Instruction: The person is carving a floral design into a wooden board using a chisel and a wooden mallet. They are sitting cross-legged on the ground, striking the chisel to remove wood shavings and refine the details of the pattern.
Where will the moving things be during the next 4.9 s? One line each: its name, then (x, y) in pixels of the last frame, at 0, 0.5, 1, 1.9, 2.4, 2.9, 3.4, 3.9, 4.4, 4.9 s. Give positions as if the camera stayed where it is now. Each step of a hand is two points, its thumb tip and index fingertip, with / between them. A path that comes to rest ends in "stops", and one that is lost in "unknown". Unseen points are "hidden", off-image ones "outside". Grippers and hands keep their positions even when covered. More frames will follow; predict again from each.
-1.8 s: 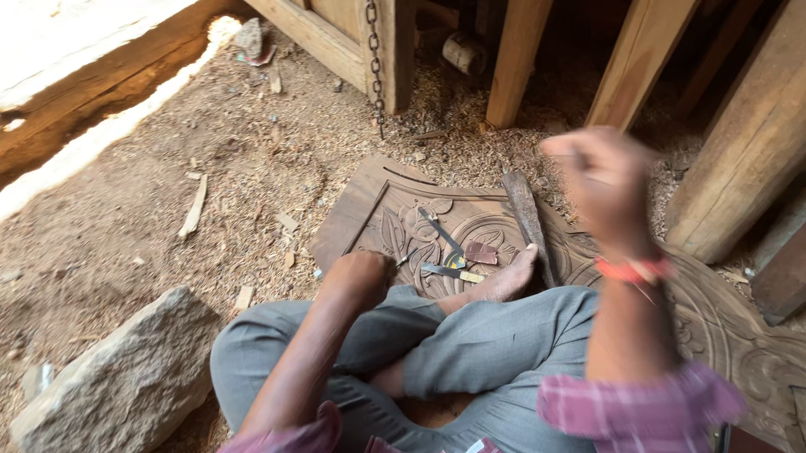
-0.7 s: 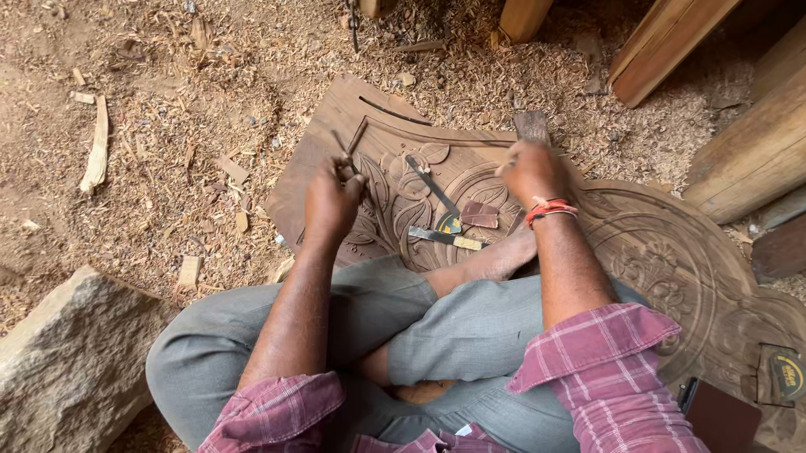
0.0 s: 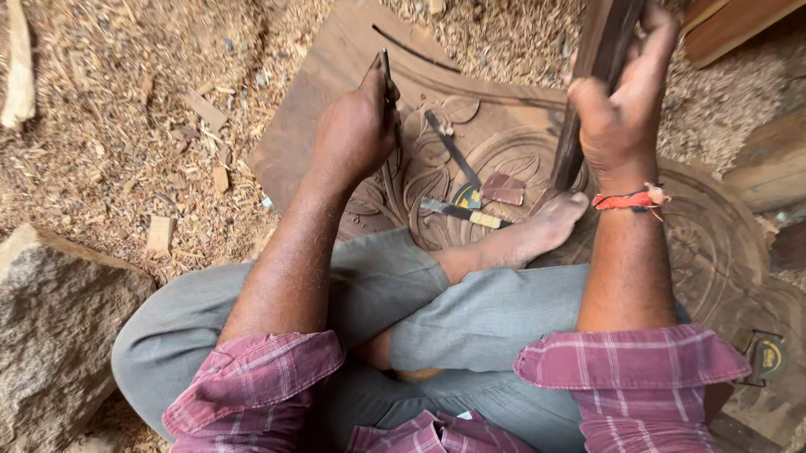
dark wooden mallet stick: (596, 73) (518, 106) (479, 98) (500, 100) (476, 104) (510, 103) (486, 112) (509, 119) (529, 114) (487, 127)
thin metal chisel: (389, 94) (396, 102) (403, 100) (405, 106) (409, 111) (409, 113) (411, 115) (414, 127) stops
left hand: (390, 110)/(383, 92) (393, 116)/(384, 102) (399, 122)/(391, 107) (398, 127)/(396, 113) (400, 125)/(397, 113) (399, 125)/(397, 115) (398, 127)/(396, 119) (403, 130)/(402, 127) (400, 134)/(407, 126) (404, 139)/(401, 136)
right hand: (582, 86)/(623, 14) (479, 127)/(507, 42) (464, 133)/(473, 56) (469, 114)/(479, 63) (473, 127)/(481, 69) (475, 115)/(491, 70) (474, 131)/(485, 73) (483, 131)/(497, 88) (480, 120)/(503, 90) (473, 143)/(487, 96)

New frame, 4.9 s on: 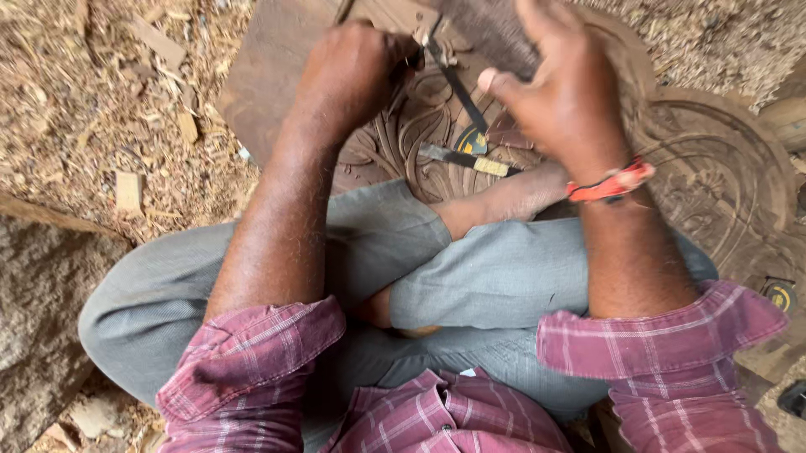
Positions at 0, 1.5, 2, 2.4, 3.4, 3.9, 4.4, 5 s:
dark wooden mallet stick: (510, 44) (555, 38) (563, 20) (589, 14) (622, 21) stops
thin metal chisel: (421, 48) (427, 61) (401, 63) (328, 95) (353, 126) stops
blue and yellow sandpaper piece: (471, 142) (471, 142) (471, 142) (471, 142) (502, 149) (477, 81) (436, 47) (422, 54)
left hand: (409, 60)/(405, 56) (408, 73)/(412, 67) (406, 60)/(416, 46) (326, 95)/(306, 90) (397, 171)/(386, 163) (337, 90)/(315, 73) (343, 76)/(323, 62) (348, 83)/(323, 64)
right hand: (498, 70)/(523, 4) (480, 100)/outside (527, 60)/outside (598, 61)/(617, 13) (517, 146)/(501, 132) (468, 86)/(467, 68) (437, 48)/(433, 30) (421, 63)/(433, 56)

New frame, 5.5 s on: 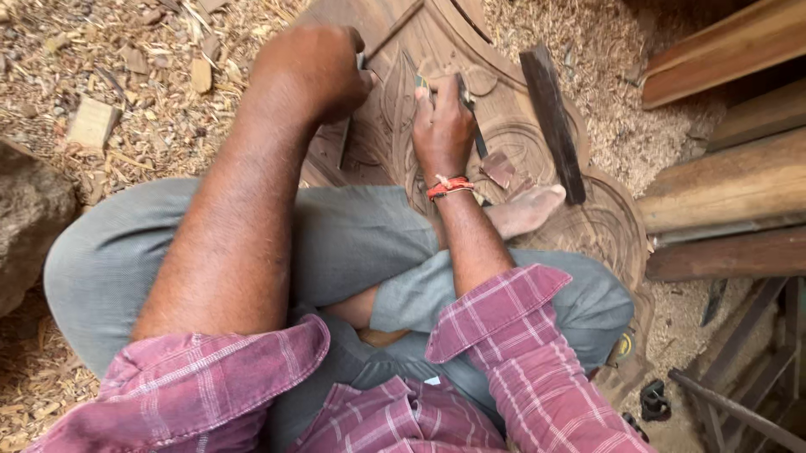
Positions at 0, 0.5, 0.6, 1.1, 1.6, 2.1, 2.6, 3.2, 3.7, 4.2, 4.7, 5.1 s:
blue and yellow sandpaper piece: (424, 87) (426, 88) (425, 85) (432, 80) (431, 94) (428, 75) (426, 84) (425, 123) (415, 131) (423, 122) (419, 117) (416, 114)
left hand: (370, 82)/(348, 60) (370, 81)/(349, 65) (369, 78)/(348, 56) (373, 82)/(357, 60) (365, 80)/(333, 41) (369, 89)/(340, 47) (369, 90)/(344, 47) (369, 87)/(343, 44) (367, 82)/(348, 47) (354, 83)/(345, 52) (355, 93)/(345, 48) (358, 86)/(344, 50)
right hand: (420, 92)/(434, 89) (423, 86)/(433, 77) (424, 90)/(433, 83) (430, 80)/(441, 76) (431, 89)/(443, 80) (430, 76)/(440, 75) (429, 77)/(436, 70) (426, 128)/(435, 116) (417, 126)/(430, 127) (422, 122)/(434, 122) (423, 118)/(438, 107) (419, 124)/(434, 107)

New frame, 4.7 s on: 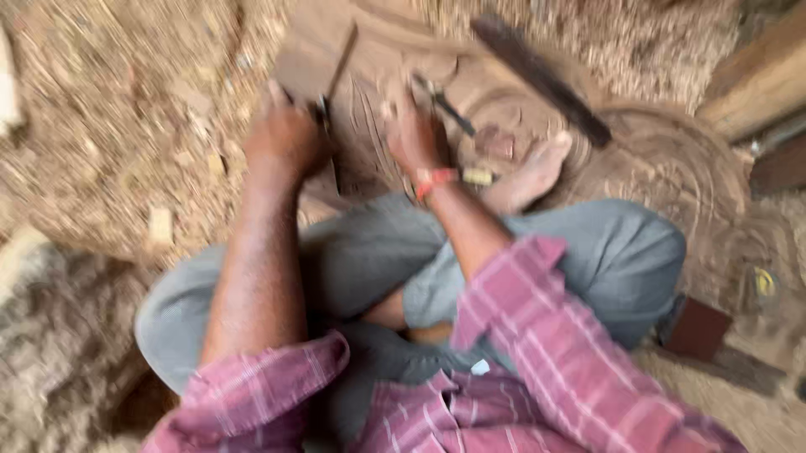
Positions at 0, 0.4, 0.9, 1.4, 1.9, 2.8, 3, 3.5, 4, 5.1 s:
blue and yellow sandpaper piece: (392, 115) (389, 114) (379, 95) (383, 96) (407, 118) hidden hidden hidden hidden hidden
left hand: (320, 123)/(304, 98) (318, 116)/(302, 99) (310, 113)/(298, 100) (313, 108)/(303, 96) (305, 86)/(292, 90) (312, 92)/(313, 89) (318, 87)/(326, 82) (299, 100)/(306, 98) (301, 110)/(299, 105) (278, 92)/(257, 84)
right hand: (391, 114)/(398, 97) (392, 120)/(395, 100) (380, 105)/(380, 78) (386, 104)/(387, 94) (394, 119)/(395, 121) (475, 26)/(470, 36) (495, 25)/(490, 32) (507, 18)/(500, 24) (496, 26)/(490, 33) (496, 26)/(492, 31)

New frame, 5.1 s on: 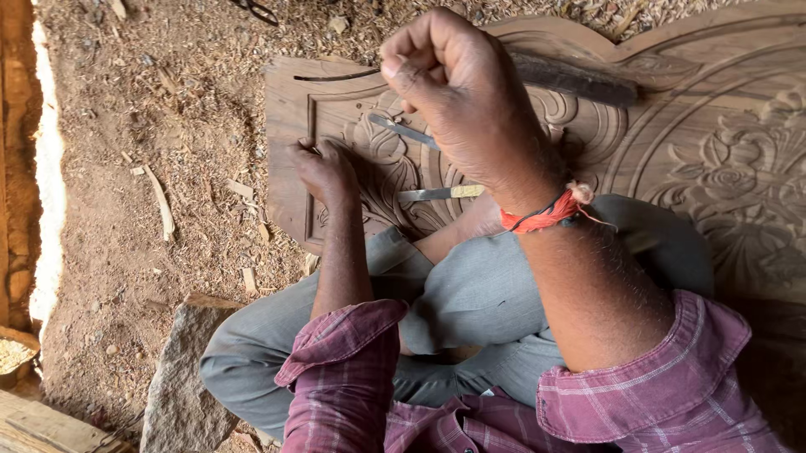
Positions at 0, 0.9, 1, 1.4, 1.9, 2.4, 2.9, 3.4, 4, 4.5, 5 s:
left hand: (324, 143)/(306, 145) (331, 152)/(326, 149) (328, 149)/(321, 145) (330, 149)/(310, 147) (333, 148)/(316, 144) (352, 163)/(342, 153) (368, 189)/(359, 174) (336, 159)/(339, 161) (332, 157)/(331, 164) (331, 157)/(332, 166) (323, 164)/(324, 171)
right hand: (385, 66)/(390, 67) (393, 75)/(399, 75) (396, 77)/(401, 74) (383, 87)/(393, 88) (379, 79)/(391, 81) (385, 89)/(390, 92) (395, 100)/(405, 101) (396, 105)/(405, 105) (395, 108)/(406, 110) (388, 117)/(400, 117) (390, 122)/(400, 123)

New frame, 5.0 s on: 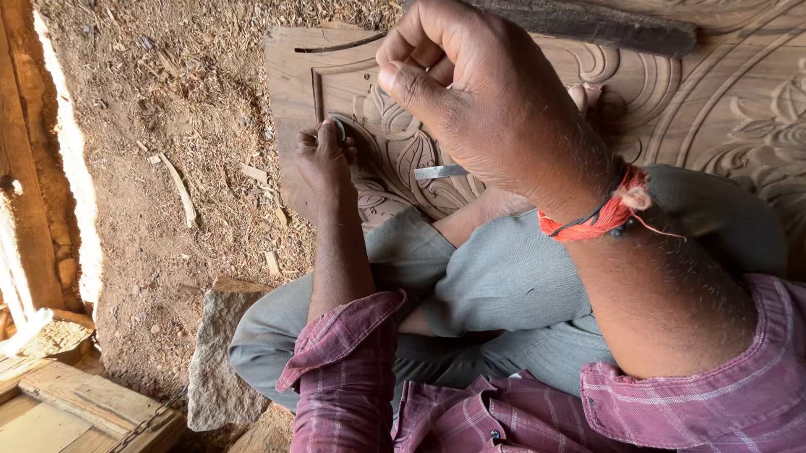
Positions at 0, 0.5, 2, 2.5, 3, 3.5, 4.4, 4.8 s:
left hand: (328, 119)/(329, 127) (335, 119)/(334, 130) (375, 134)/(365, 139) (343, 122)/(343, 132) (336, 115)/(340, 126) (335, 113)/(339, 126) (377, 123)/(369, 129) (410, 155)/(400, 157)
right hand: (383, 78)/(397, 75) (376, 79)/(392, 81) (382, 94)/(391, 83) (388, 85)/(400, 77) (381, 97)/(396, 83) (376, 97)/(389, 89) (393, 110)/(405, 99) (425, 85)/(440, 73)

